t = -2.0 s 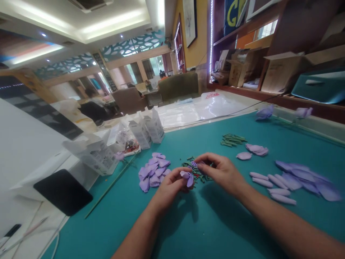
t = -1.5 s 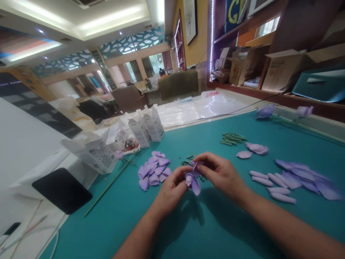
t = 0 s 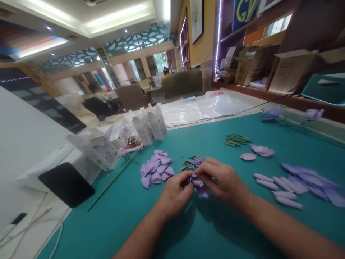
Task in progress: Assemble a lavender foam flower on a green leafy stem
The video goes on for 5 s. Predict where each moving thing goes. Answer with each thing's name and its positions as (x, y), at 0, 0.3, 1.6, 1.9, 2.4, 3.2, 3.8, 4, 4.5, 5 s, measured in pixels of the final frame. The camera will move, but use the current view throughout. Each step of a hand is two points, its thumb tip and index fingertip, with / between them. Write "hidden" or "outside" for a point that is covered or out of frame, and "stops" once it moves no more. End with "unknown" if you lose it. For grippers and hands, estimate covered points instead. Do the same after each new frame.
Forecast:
lavender foam flower: (198, 183) (198, 179) (189, 171) (190, 171) (189, 168) (185, 167) (184, 170) (189, 172) (190, 173) (194, 178)
narrow purple foam petal: hidden hidden hidden hidden hidden hidden (331, 191) (320, 176) (207, 153) (199, 166)
left hand: (193, 185)/(202, 177) (194, 185)/(199, 173) (190, 171)/(191, 167) (190, 171)/(192, 167) (191, 171)/(190, 164) (193, 169)/(186, 162) (193, 171)/(188, 164) (193, 175)/(190, 167) (193, 174)/(193, 168) (192, 178)/(196, 169)
right hand: (200, 172)/(196, 179) (201, 168)/(197, 172) (192, 176)/(190, 171) (191, 176)/(190, 170) (191, 175)/(192, 168) (319, 167)/(315, 167) (342, 192)/(344, 191) (319, 175)/(314, 173) (209, 152)/(204, 154) (206, 165)/(204, 170)

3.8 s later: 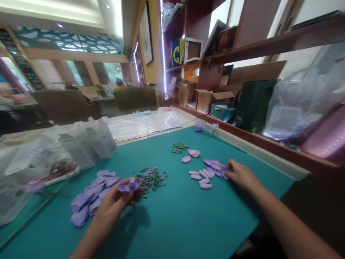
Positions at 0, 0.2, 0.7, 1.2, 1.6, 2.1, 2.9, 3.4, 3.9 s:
lavender foam flower: (130, 186) (135, 187) (136, 188) (140, 192) stops
narrow purple foam petal: (225, 173) (217, 165) (150, 164) (144, 178) (143, 182) (143, 183) (142, 185) (142, 185) hidden
left hand: (137, 185)/(136, 179) (136, 189)/(138, 182) (136, 188)/(141, 183) (137, 193)/(143, 182) (138, 193)/(143, 183) (138, 194)/(143, 184) (138, 197)/(146, 184) (140, 193)/(147, 184) (140, 198)/(147, 189)
right hand: (228, 172)/(229, 171) (217, 165)/(216, 164) (151, 163)/(149, 166) (150, 176)/(148, 181) (150, 179)/(148, 185) (150, 180)/(148, 186) (149, 181)/(149, 190) (147, 180)/(144, 187) (140, 194)/(130, 192)

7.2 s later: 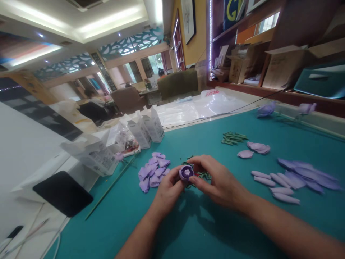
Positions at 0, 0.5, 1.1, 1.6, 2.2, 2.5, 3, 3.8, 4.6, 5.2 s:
lavender foam flower: (187, 173) (181, 167) (175, 162) (141, 154) (127, 161) (125, 162) (124, 162) (132, 162) (147, 163) (146, 163)
left hand: (192, 176)/(192, 168) (186, 172)/(188, 171) (182, 172)/(182, 168) (148, 159)/(149, 156) (135, 167)/(134, 166) (132, 167)/(132, 165) (130, 167)/(130, 165) (135, 167)/(136, 164) (147, 169)/(147, 165) (151, 169)/(153, 167)
right hand: (192, 175)/(187, 166) (197, 164)/(193, 160) (202, 157)/(199, 155) (199, 163)/(195, 163) (173, 192)/(173, 194) (175, 182)/(177, 184) (172, 167)/(173, 167) (149, 176)/(151, 168) (175, 176)/(173, 176) (179, 178)/(176, 179)

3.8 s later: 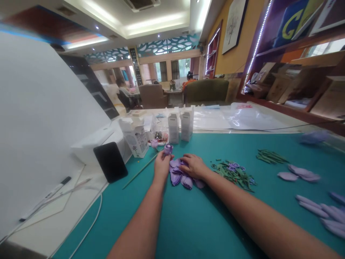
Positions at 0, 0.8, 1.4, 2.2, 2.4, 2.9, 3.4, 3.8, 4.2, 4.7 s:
lavender foam flower: (168, 150) (182, 154) (191, 152) (198, 159) (199, 159) (201, 160) (202, 161) (203, 162) (205, 163) (206, 163)
lavender foam petal: hidden (210, 181) (210, 182) (215, 171) (212, 175) stops
left hand: (171, 155)/(171, 152) (182, 159)/(182, 156) (197, 159)/(195, 158) (205, 167)/(203, 164) (205, 167)/(204, 165) (207, 167)/(205, 166) (209, 167)/(207, 166) (209, 167)/(209, 167) (211, 167)/(211, 168) (212, 166)/(211, 167)
right hand: (179, 167)/(179, 161) (209, 173)/(205, 173) (212, 177)/(208, 177) (216, 168)/(222, 173) (213, 171)/(220, 180) (213, 172)/(220, 185) stops

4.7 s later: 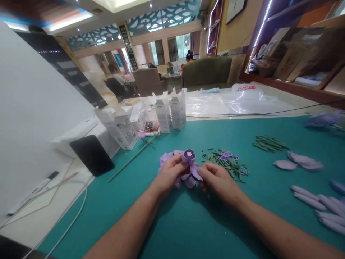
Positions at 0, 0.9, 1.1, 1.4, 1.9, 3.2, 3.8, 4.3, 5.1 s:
lavender foam flower: (189, 157) (175, 147) (176, 147) (177, 148) (178, 149) (185, 156) (189, 160) (191, 162) (192, 162)
lavender foam petal: (196, 172) (186, 162) (186, 162) (188, 163) (188, 164) (188, 176) (190, 181) (191, 183) (193, 182)
lavender foam petal: (198, 175) (198, 175) (198, 175) (199, 178) (200, 185) (198, 170) (199, 175) stops
left hand: (194, 161)/(196, 160) (180, 155)/(181, 151) (181, 156)/(182, 151) (181, 156)/(182, 152) (182, 156)/(183, 152) (186, 169)/(190, 162) (189, 172)/(196, 166) (191, 171)/(196, 167) (195, 169)/(197, 168)
right hand: (194, 167)/(203, 179) (204, 169)/(198, 169) (203, 174)/(196, 176) (205, 178)/(204, 181) (204, 181)/(203, 188) (198, 169)/(200, 172) (196, 169)/(205, 172) stops

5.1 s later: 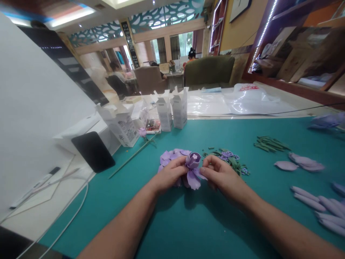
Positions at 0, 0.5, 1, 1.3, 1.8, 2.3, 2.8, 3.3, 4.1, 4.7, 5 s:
lavender foam flower: (193, 160) (191, 158) (175, 147) (176, 148) (177, 149) (181, 154) (182, 157) (183, 159) (185, 162) stops
lavender foam petal: (194, 181) (187, 179) (175, 166) (175, 166) (175, 169) (178, 175) (179, 177) (179, 179) (180, 181) stops
lavender foam petal: (200, 174) (199, 173) (185, 157) (186, 158) (187, 162) (190, 169) (191, 173) (192, 176) (193, 179) stops
lavender foam petal: hidden hidden (188, 183) (189, 181) (195, 178) (204, 177) (199, 168) (200, 170) stops
left hand: (195, 168)/(197, 166) (193, 163)/(195, 160) (180, 156)/(180, 151) (181, 156)/(182, 152) (183, 158)/(184, 152) (187, 161)/(190, 156) (189, 163)/(191, 158) (190, 165)/(192, 162) (189, 167)/(193, 163) stops
right hand: (197, 168)/(205, 171) (199, 162)/(202, 169) (193, 185)/(188, 187) (195, 188)/(192, 190) (200, 182)/(198, 185) (201, 168)/(201, 171) (198, 171)/(203, 175) (201, 167)/(207, 175) stops

